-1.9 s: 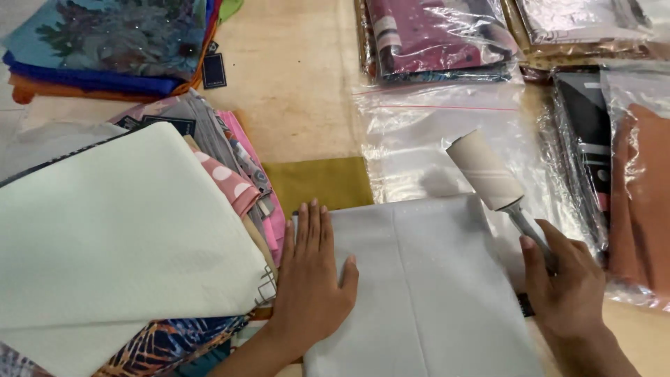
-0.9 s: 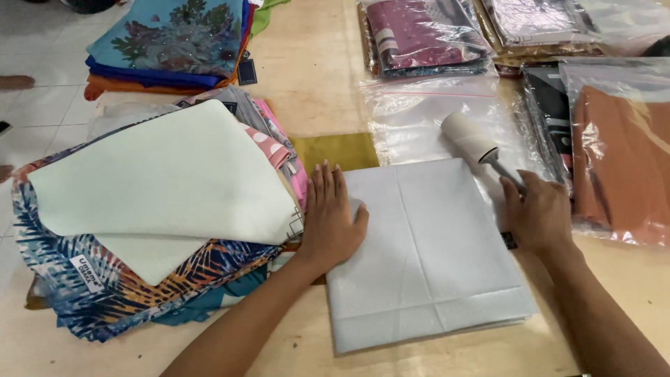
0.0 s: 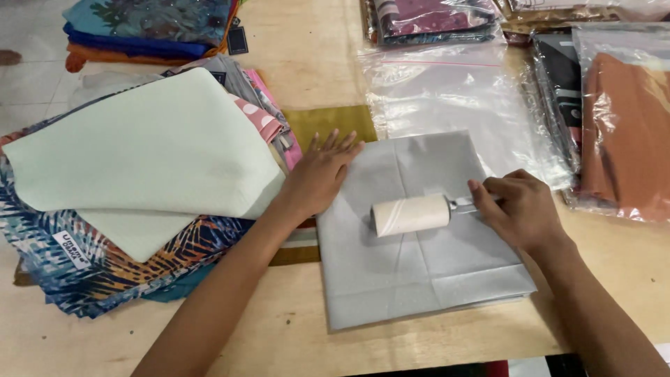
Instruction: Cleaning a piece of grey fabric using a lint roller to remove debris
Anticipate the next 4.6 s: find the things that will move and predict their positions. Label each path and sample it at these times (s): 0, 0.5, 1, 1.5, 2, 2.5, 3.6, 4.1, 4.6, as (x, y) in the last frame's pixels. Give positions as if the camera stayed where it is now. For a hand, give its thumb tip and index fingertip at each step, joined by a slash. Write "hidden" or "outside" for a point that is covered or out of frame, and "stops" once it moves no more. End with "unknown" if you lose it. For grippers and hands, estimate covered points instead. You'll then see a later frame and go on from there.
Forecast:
lint roller: (438, 209) (408, 210) (408, 244) (405, 243) (410, 243) (420, 235) (518, 257) (530, 149) (434, 96)
left hand: (344, 164)/(363, 143) (357, 170)/(362, 145) (371, 167)/(387, 136) (377, 176)/(393, 154) (376, 175)/(391, 154) (367, 178)/(356, 183) (364, 186)/(349, 188) (334, 140)/(331, 144) (322, 158)/(312, 157)
right hand: (473, 186)/(498, 213) (454, 198)/(451, 210) (455, 218)/(467, 237) (452, 226)/(467, 245) (450, 221)/(474, 239) (463, 207)/(478, 231) (561, 240)/(570, 276) (592, 145)/(578, 189) (454, 103)/(467, 98)

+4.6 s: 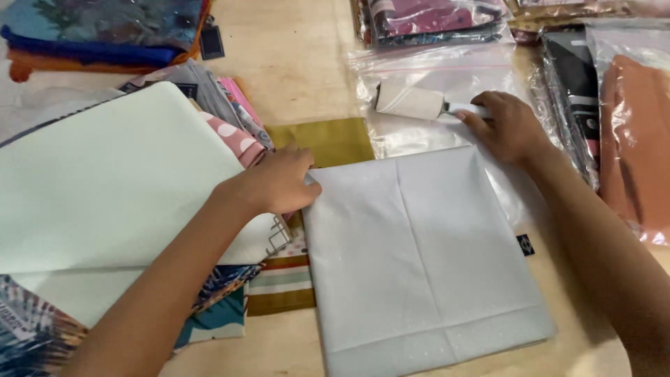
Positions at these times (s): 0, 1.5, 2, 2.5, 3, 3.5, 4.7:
lint roller: (435, 106) hidden (434, 116) (434, 116) (448, 75) (340, 163) (416, 196)
folded grey fabric: (419, 262) (490, 112) (403, 233) stops
left hand: (312, 186)/(301, 184) (290, 214)/(325, 207) (326, 366)/(340, 346) (351, 321)/(358, 291) (381, 337)/(395, 326) (375, 339)/(393, 323) (342, 225)/(311, 177)
right hand: (458, 115)/(472, 107) (626, 176)/(609, 151) (514, 317)/(506, 302) (503, 154)/(498, 128) (473, 89)/(480, 69) (370, 176)/(363, 157) (438, 226)/(439, 199)

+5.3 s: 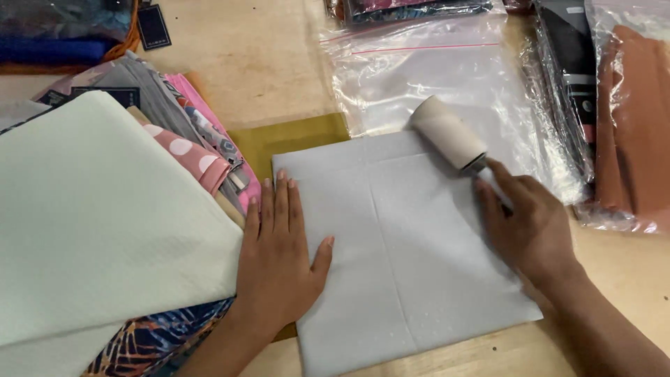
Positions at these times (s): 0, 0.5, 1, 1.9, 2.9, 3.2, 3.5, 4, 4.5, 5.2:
lint roller: (469, 156) (465, 171) (431, 237) outside (468, 351) (575, 309) (501, 348) (510, 353) (507, 331) (495, 106)
left hand: (330, 238)/(292, 181) (332, 241)/(295, 186) (331, 243)/(293, 192) (323, 187)/(325, 149) (352, 319)/(331, 258) (352, 321)/(334, 257) (357, 324)/(335, 259) (366, 331)/(335, 261) (381, 349)/(333, 260) (375, 337)/(336, 258)
right hand: (481, 187)/(487, 162) (478, 201)/(481, 178) (453, 264)/(450, 234) (447, 375)/(422, 357) outside/(494, 364) (574, 344)/(591, 352) outside/(532, 368) outside/(539, 372) (518, 365)/(537, 348) (505, 135)/(520, 126)

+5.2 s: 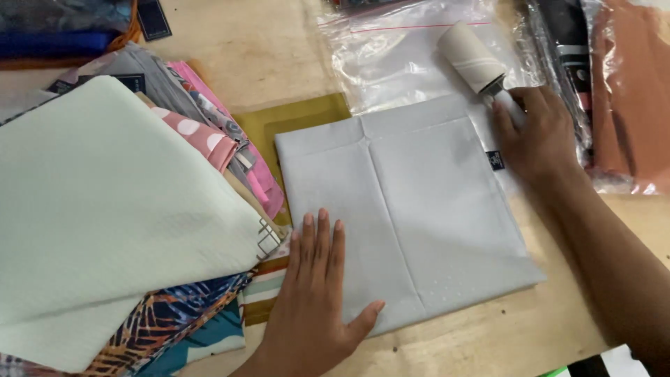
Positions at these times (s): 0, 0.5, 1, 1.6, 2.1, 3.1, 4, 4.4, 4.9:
folded grey fabric: (398, 215) (398, 215) (398, 215) (398, 215) (398, 215) (391, 222) (427, 222) (451, 199) (466, 197)
left hand: (381, 300)/(341, 224) (384, 309)/(351, 238) (380, 304)/(350, 232) (379, 332)/(383, 293) (342, 343)/(327, 353) (325, 291)/(298, 286) (345, 317)/(352, 282) (501, 286)/(539, 288) (577, 272)/(580, 278)
right hand: (498, 106)/(511, 97) (500, 108)/(511, 82) (500, 108)/(514, 81) (502, 108)/(528, 76) (313, 141)/(295, 137) (290, 145)/(271, 155) (388, 95)/(372, 106) (478, 86)/(447, 92) (515, 95)/(486, 99)

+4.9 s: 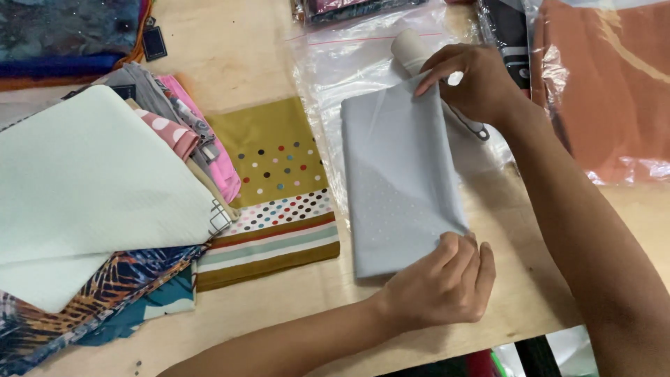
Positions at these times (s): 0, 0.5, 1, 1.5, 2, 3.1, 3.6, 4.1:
lint roller: (427, 75) (427, 75) (461, 98) (419, 92) (402, 100) (424, 91) (434, 97) (431, 103)
left hand: (473, 237)/(480, 245) (442, 297)/(463, 249) (418, 298)/(445, 257) (419, 300)/(447, 258) stops
right hand: (448, 88)/(417, 91) (452, 95)/(469, 53) (486, 106)/(492, 114) (428, 99)/(462, 112) (413, 114)/(441, 112) (441, 98)/(463, 111) (472, 81)/(482, 119) (471, 85)/(485, 121)

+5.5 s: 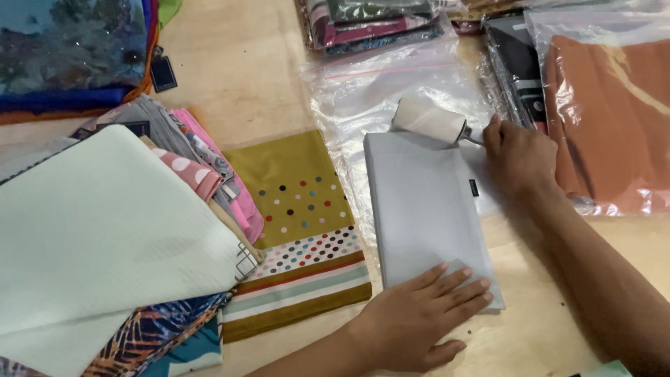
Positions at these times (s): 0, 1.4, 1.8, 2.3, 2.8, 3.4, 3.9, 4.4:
lint roller: (454, 129) (468, 279) (476, 250) (457, 242) (511, 282) (534, 257) (512, 238) (492, 136)
left hand: (463, 347)/(487, 298) (392, 164)/(402, 139) (391, 162)/(402, 137) (396, 162)/(404, 138) (398, 161)/(407, 136) (447, 168)/(455, 118) (505, 369)/(530, 356) (497, 363)/(515, 355)
right hand: (495, 120)/(499, 152) (502, 258)/(499, 264) (514, 238)/(517, 253) (493, 224)/(509, 246) (555, 264)/(552, 283) (589, 243)/(568, 274) (553, 220)/(544, 237) (537, 126)/(532, 156)

